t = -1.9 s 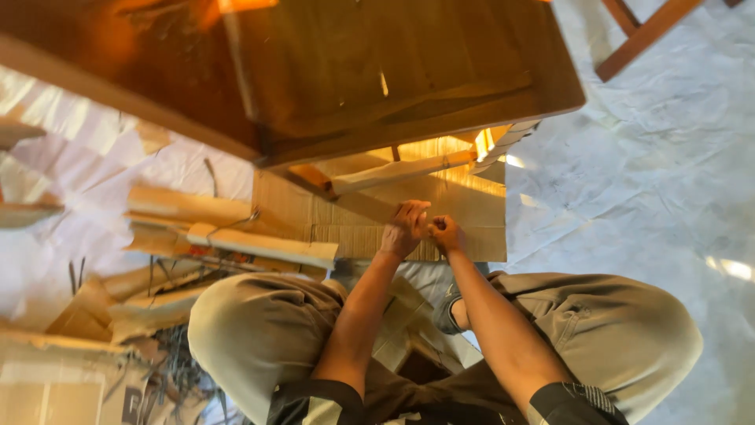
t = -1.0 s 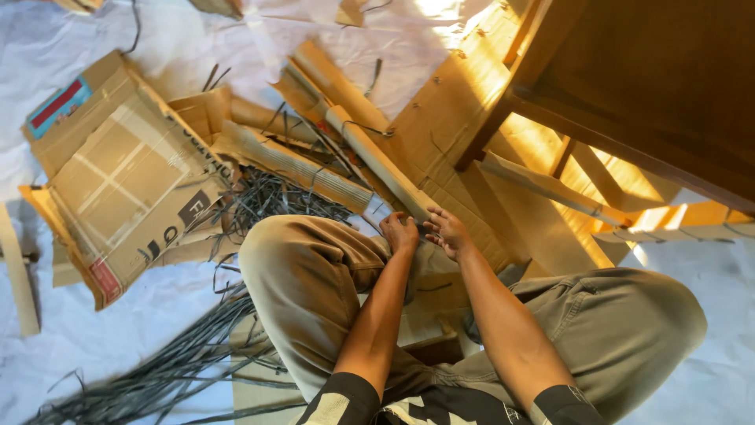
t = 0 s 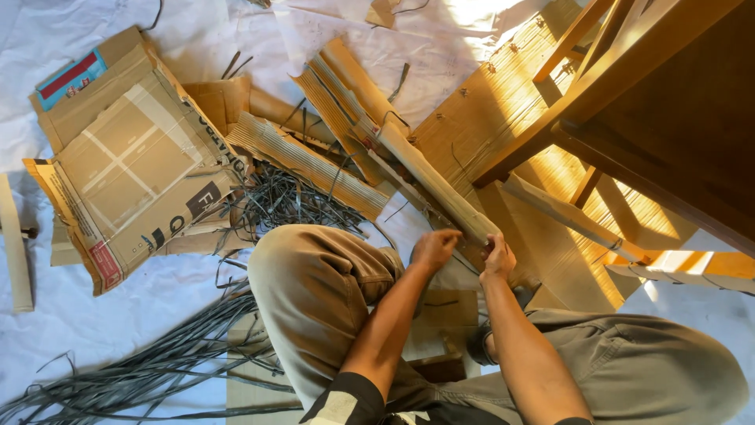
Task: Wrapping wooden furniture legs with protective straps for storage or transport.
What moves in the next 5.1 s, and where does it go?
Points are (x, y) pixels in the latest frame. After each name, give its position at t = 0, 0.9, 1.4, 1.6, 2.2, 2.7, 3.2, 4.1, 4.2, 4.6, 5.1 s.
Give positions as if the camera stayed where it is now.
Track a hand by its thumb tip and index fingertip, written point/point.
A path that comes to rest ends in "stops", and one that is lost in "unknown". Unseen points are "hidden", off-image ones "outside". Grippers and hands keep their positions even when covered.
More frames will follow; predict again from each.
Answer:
black rubber strap: (472, 241) (444, 220) (491, 256) (515, 266) (553, 275) (535, 270) (526, 273) (558, 249) (565, 252) (567, 238) (560, 239)
left hand: (454, 241)/(460, 235) (386, 190)/(385, 184) (486, 275)/(487, 276) (487, 293)/(490, 298) (559, 253)/(569, 256) (570, 235)/(571, 232) (579, 243)/(559, 233) (567, 233)/(558, 226) (569, 236)/(559, 230) (578, 239)/(556, 232) (563, 235)/(552, 230)
right hand: (493, 231)/(490, 237) (482, 236)/(480, 241) (503, 227)/(498, 224) (533, 240)/(524, 240) (557, 272)/(552, 277) (558, 255)/(558, 251) (548, 253)/(552, 249) (565, 252)/(558, 256) (582, 247)/(572, 248) (595, 227)/(589, 229) (600, 241)/(578, 232)

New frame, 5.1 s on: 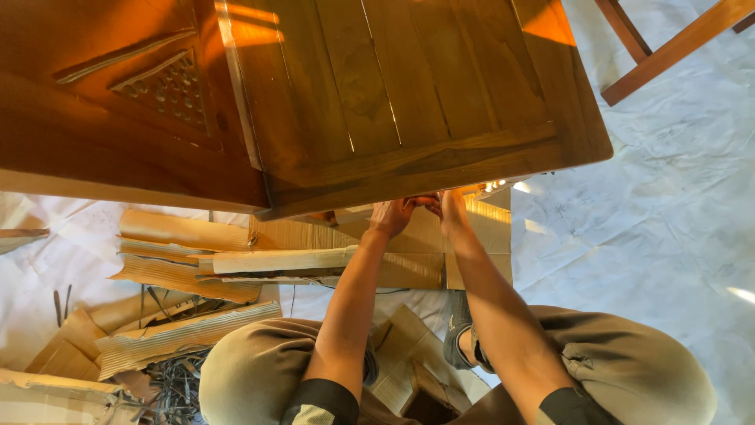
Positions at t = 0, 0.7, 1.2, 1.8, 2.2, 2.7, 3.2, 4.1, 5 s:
right hand: (451, 173)/(434, 177) (415, 213)/(421, 200) (426, 212)/(424, 216) (421, 224)/(426, 227) (414, 211)/(416, 211) (424, 204)/(430, 207) (423, 201)/(419, 206) (427, 209)/(426, 209) (427, 199)/(425, 192)

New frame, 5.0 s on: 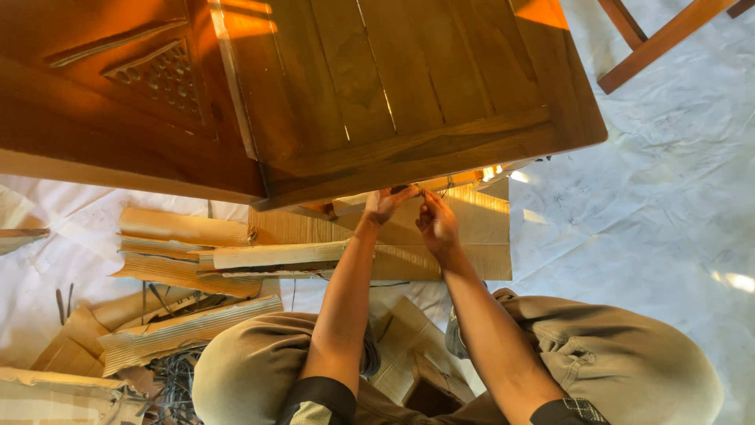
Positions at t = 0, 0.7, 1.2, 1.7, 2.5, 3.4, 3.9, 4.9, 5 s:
black rubber strap: (420, 190) (419, 190) (417, 189) (416, 192) (416, 193) (417, 201) (417, 200) (400, 187) (400, 187)
left hand: (419, 193)/(413, 187) (420, 192)/(421, 192) (418, 193)/(416, 191) (419, 191)/(408, 189) (418, 195)/(415, 191) (415, 188)/(410, 184) (413, 190)/(412, 187) (389, 236)/(392, 223) (380, 253)/(381, 243)
right hand: (427, 195)/(424, 189) (416, 192)/(416, 195) (422, 190)/(423, 193) (416, 196)/(415, 195) (416, 197)/(419, 196) (420, 218)/(420, 221) (417, 225)/(417, 229) (405, 253)/(411, 254) (396, 261)/(402, 261)

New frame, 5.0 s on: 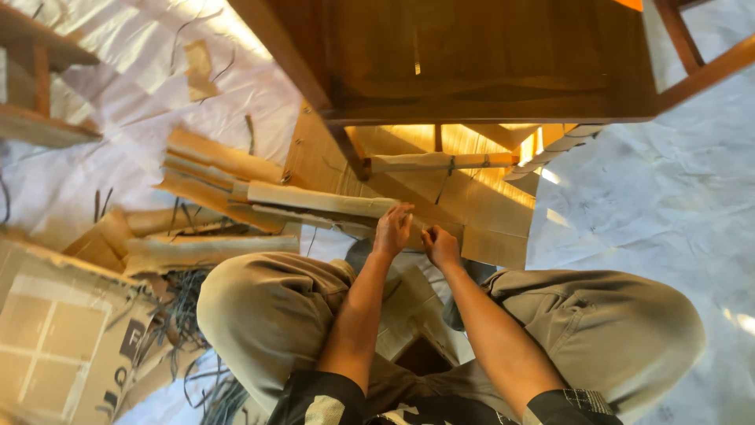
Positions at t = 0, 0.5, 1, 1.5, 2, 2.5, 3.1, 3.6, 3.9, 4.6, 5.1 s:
black rubber strap: hidden hidden hidden hidden hidden (240, 283) (327, 256) (334, 241) (351, 251) (391, 216) (405, 207)
tangled bunch of black straps: (186, 301) (186, 301) (186, 301) (186, 301) (186, 301) (176, 313) (205, 301) (191, 299) stops
left hand: (412, 216)/(415, 208) (372, 248)/(369, 242) (333, 267)/(330, 260) (247, 294)/(230, 306) (222, 277)/(211, 301) (245, 265)/(242, 267) (315, 258)/(314, 257) (330, 255)/(329, 253) (355, 262)/(355, 262) (386, 232)/(384, 221) (402, 186)/(407, 172)
right hand: (422, 233)/(425, 236) (384, 251)/(384, 250) (355, 265)/(356, 262) (342, 277)/(346, 274) (348, 272)/(352, 270) (348, 273)/(352, 270) (355, 266)/(355, 265) (340, 236)/(339, 241) (345, 226)/(341, 227) (402, 216)/(401, 218) (408, 206)/(405, 204)

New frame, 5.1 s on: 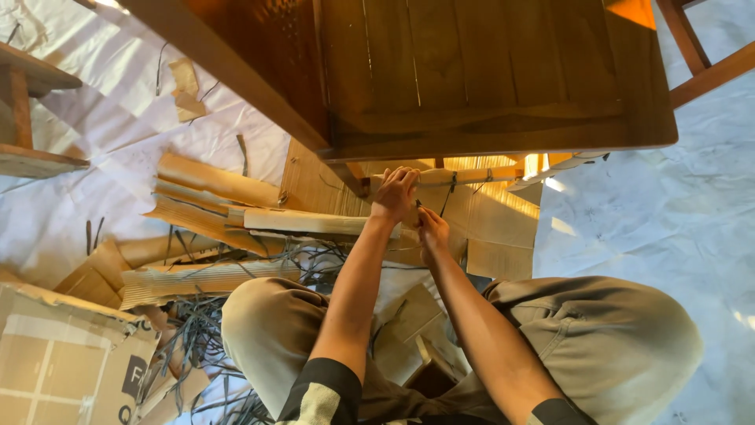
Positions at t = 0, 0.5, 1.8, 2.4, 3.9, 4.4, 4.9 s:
black rubber strap: (419, 210) (410, 226) (421, 200) (419, 187) stops
left hand: (415, 189)/(419, 174) (414, 184)/(407, 186) (422, 175)/(416, 175) (426, 188)/(416, 191) (422, 195)/(412, 191) (423, 191)/(420, 185) (420, 192)/(419, 186)
right hand: (422, 209)/(418, 207) (423, 197)/(421, 191) (425, 200)/(419, 205) (429, 164)/(430, 168) (415, 196)/(411, 202) (418, 205)/(425, 199) (415, 197)/(414, 195)

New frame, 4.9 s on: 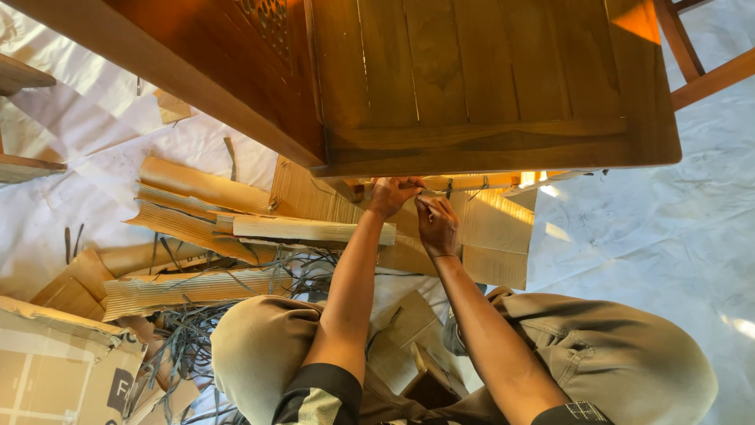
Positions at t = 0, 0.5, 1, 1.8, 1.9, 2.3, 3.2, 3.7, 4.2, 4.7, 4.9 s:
left hand: (422, 193)/(421, 186) (422, 193)/(422, 189) (424, 192)/(423, 187) (419, 194)/(418, 189) (418, 192)/(417, 188) (413, 180)/(405, 177) (413, 180)/(403, 178) (422, 188)/(418, 183) (415, 191)/(412, 187) stops
right hand: (418, 199)/(417, 198) (424, 189)/(423, 189) (423, 193)/(423, 195) (429, 187)/(425, 192) (427, 187)/(424, 192) (427, 191)/(426, 198) (429, 200)/(426, 202) (418, 188)/(417, 186) (422, 188)/(422, 192) (419, 188)/(418, 187) (415, 190)/(417, 192)

